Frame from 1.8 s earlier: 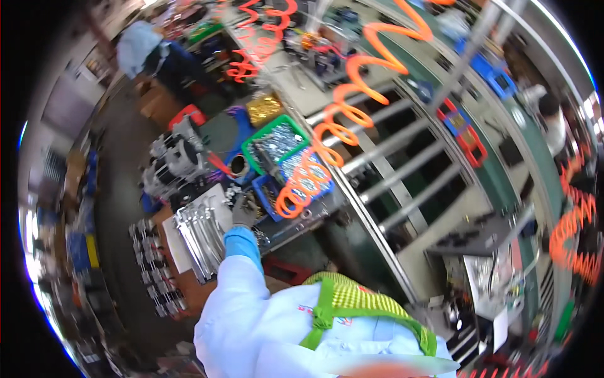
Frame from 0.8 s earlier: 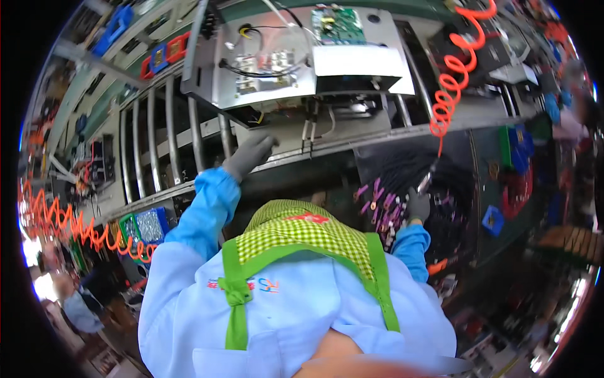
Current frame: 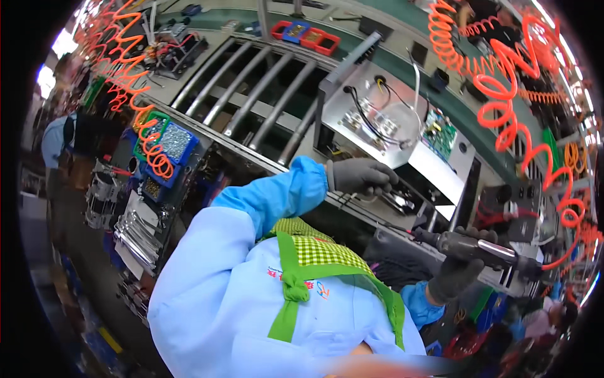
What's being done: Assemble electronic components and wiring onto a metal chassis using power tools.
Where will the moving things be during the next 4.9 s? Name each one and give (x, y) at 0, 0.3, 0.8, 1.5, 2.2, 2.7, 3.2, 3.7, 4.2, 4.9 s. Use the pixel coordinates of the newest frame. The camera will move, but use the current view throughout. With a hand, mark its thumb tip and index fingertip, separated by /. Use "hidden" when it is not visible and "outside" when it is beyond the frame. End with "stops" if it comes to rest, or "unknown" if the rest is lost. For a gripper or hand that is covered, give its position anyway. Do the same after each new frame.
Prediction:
pneumatic screwdriver with orange coiled hose: (475, 249) (466, 216) (376, 122) (420, 74) (394, 43) (384, 53) (372, 58) (383, 59) (417, 53) (426, 62)
left hand: (383, 178)/(391, 181) (372, 139)/(378, 147) (350, 103)/(358, 112) (383, 157)/(385, 157) (378, 151)/(387, 163) (364, 140)/(375, 147) (326, 137)/(335, 143) (332, 131)/(341, 135) (358, 93)/(372, 102) (347, 78)/(359, 89)
right hand: (481, 267)/(487, 236) (481, 263)/(511, 188) (386, 155)/(404, 114) (405, 76)/(414, 61) (380, 45)/(386, 33) (373, 55)/(379, 45) (364, 67)/(365, 56) (376, 61)/(377, 51) (425, 50)/(421, 36) (441, 64)/(433, 45)

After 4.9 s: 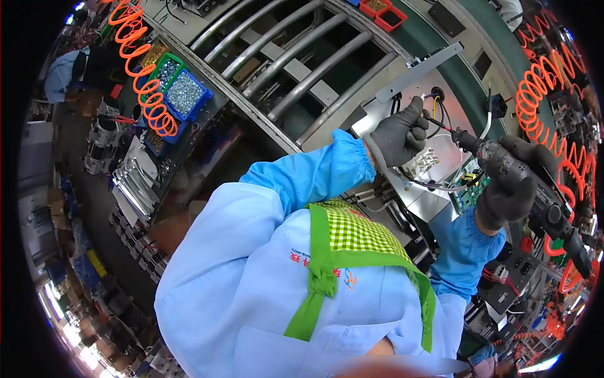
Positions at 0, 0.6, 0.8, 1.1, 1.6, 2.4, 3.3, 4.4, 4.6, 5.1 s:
pneumatic screwdriver with orange coiled hose: (522, 181) (513, 159) (498, 126) (484, 103) (474, 80) (494, 191) (430, 81) (480, 189) (519, 219) (492, 219)
left hand: (415, 98)/(423, 116) (416, 113)/(424, 124) (420, 138)/(429, 144) (416, 142)/(426, 148) (404, 98)/(409, 105) (431, 232)/(440, 224) (416, 107)/(407, 75) (427, 150)/(440, 128) (379, 80)/(381, 78) (394, 98)/(406, 106)
right hand: (531, 183)/(536, 143) (497, 138)/(510, 116) (475, 105)/(486, 90) (463, 86)/(472, 76) (450, 70)/(461, 70) (481, 213)/(484, 161) (492, 215)/(501, 139) (485, 184)/(489, 153) (516, 214)/(534, 175) (484, 233)/(512, 171)

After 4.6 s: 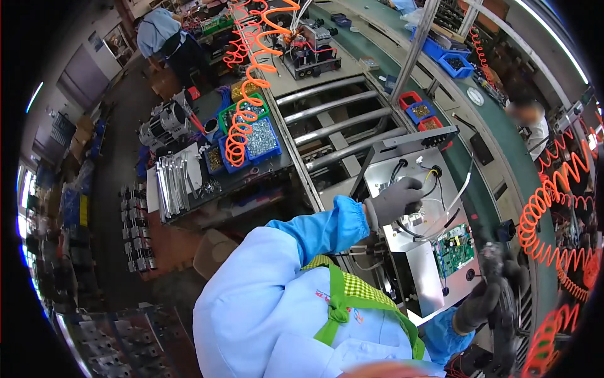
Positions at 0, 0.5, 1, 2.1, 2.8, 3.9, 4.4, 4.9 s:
pneumatic screwdriver with orange coiled hose: (500, 293) (479, 289) (465, 303) (493, 250) (486, 217) (487, 329) (486, 328) (493, 327)
left hand: (422, 192)/(423, 192) (428, 207)/(433, 216) (426, 218)/(429, 229) (377, 258)/(387, 252) (403, 225)/(412, 230) (465, 253)/(465, 261) (464, 251)/(467, 260) (462, 241)/(462, 259)
right hand: (498, 286)/(515, 263) (473, 293)/(498, 260) (457, 301)/(479, 273) (483, 235)/(493, 229) (469, 207)/(477, 206) (490, 317)/(506, 310) (487, 325)/(505, 315) (495, 313)/(509, 307)

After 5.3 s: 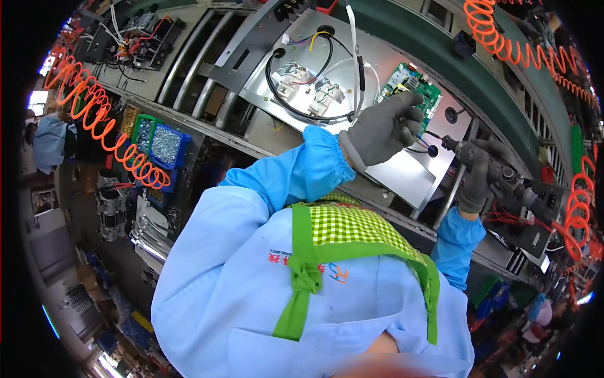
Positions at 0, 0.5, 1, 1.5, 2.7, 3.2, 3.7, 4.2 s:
pneumatic screwdriver with orange coiled hose: (496, 174) (487, 117) (487, 102) (528, 180) (131, 214) (137, 230) (138, 209) (117, 125)
left hand: (413, 97)/(420, 103) (406, 97)/(418, 100) (371, 115)/(384, 117) (428, 184)/(431, 133) (139, 220)/(125, 214) (144, 235)/(125, 218) (146, 222)/(137, 208) (116, 122)/(122, 108)
right hand: (480, 152)/(493, 142) (454, 105)/(468, 104) (464, 95)/(465, 99) (498, 157)/(508, 134) (152, 203)/(142, 190) (167, 187)/(168, 186) (159, 193)/(159, 190) (188, 123)/(188, 117)

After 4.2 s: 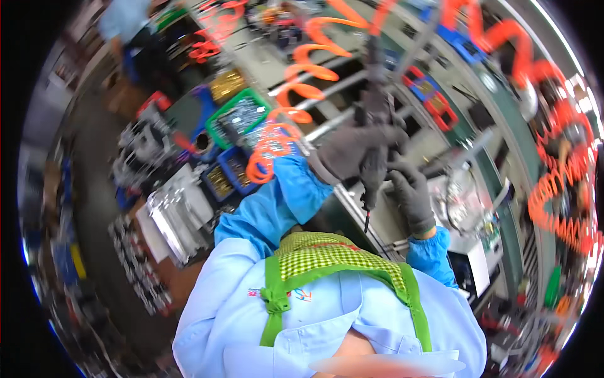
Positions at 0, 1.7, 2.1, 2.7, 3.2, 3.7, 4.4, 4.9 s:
pneumatic screwdriver with orange coiled hose: (376, 128) (428, 90) (424, 107) (430, 105) (411, 89) (413, 97) (417, 103) (379, 100)
small brass screw: hidden hidden hidden hidden hidden (465, 174) (460, 179) (423, 161)
left hand: (395, 134)/(400, 125) (428, 74)/(431, 78) (430, 97)/(431, 100) (436, 100)/(438, 104) (418, 77)/(421, 81) (413, 74)/(418, 79) (423, 83)/(427, 87) (382, 85)/(386, 90)
right hand: (393, 177)/(388, 170) (490, 163)/(491, 162) (469, 177)/(469, 177) (471, 188)/(468, 186) (504, 184)/(502, 178) (458, 186)/(466, 184) (454, 183)/(467, 183) (431, 224)/(427, 223)

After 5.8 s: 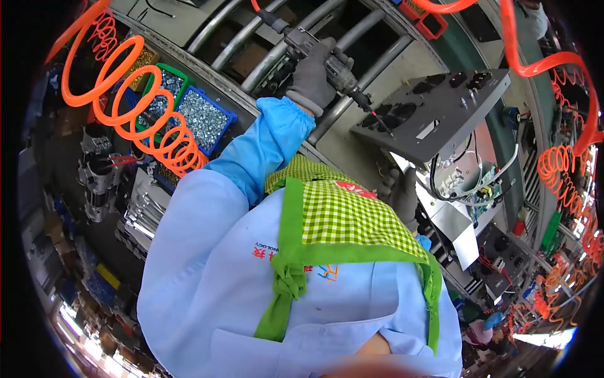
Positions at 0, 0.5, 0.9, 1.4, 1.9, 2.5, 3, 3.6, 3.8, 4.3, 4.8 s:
pneumatic screwdriver with orange coiled hose: (319, 57) (375, 9) (495, 319) (416, 310) (389, 300) stops
white capacitor with bracket and wires: hidden hidden hidden hidden hidden hidden (328, 331) (337, 331) (334, 349) (326, 364) (339, 344)
left hand: (329, 40)/(335, 48) (389, 8)/(396, 12) (478, 332)/(514, 314) (412, 303)/(425, 298) (370, 290)/(372, 288) (352, 296)/(355, 295) (351, 284)/(358, 284) (350, 283)/(356, 283) (351, 282)/(357, 283) (346, 291)/(350, 289) (329, 315)/(331, 318)
right hand: (414, 171)/(394, 166) (409, 198)/(398, 177) (448, 315)/(499, 302) (399, 312)/(418, 315) (377, 301)/(385, 305) (314, 326)/(311, 327) (341, 319)/(342, 320) (332, 330)/(333, 331) (329, 352)/(330, 353) (327, 365)/(327, 368) (334, 344)/(336, 345)

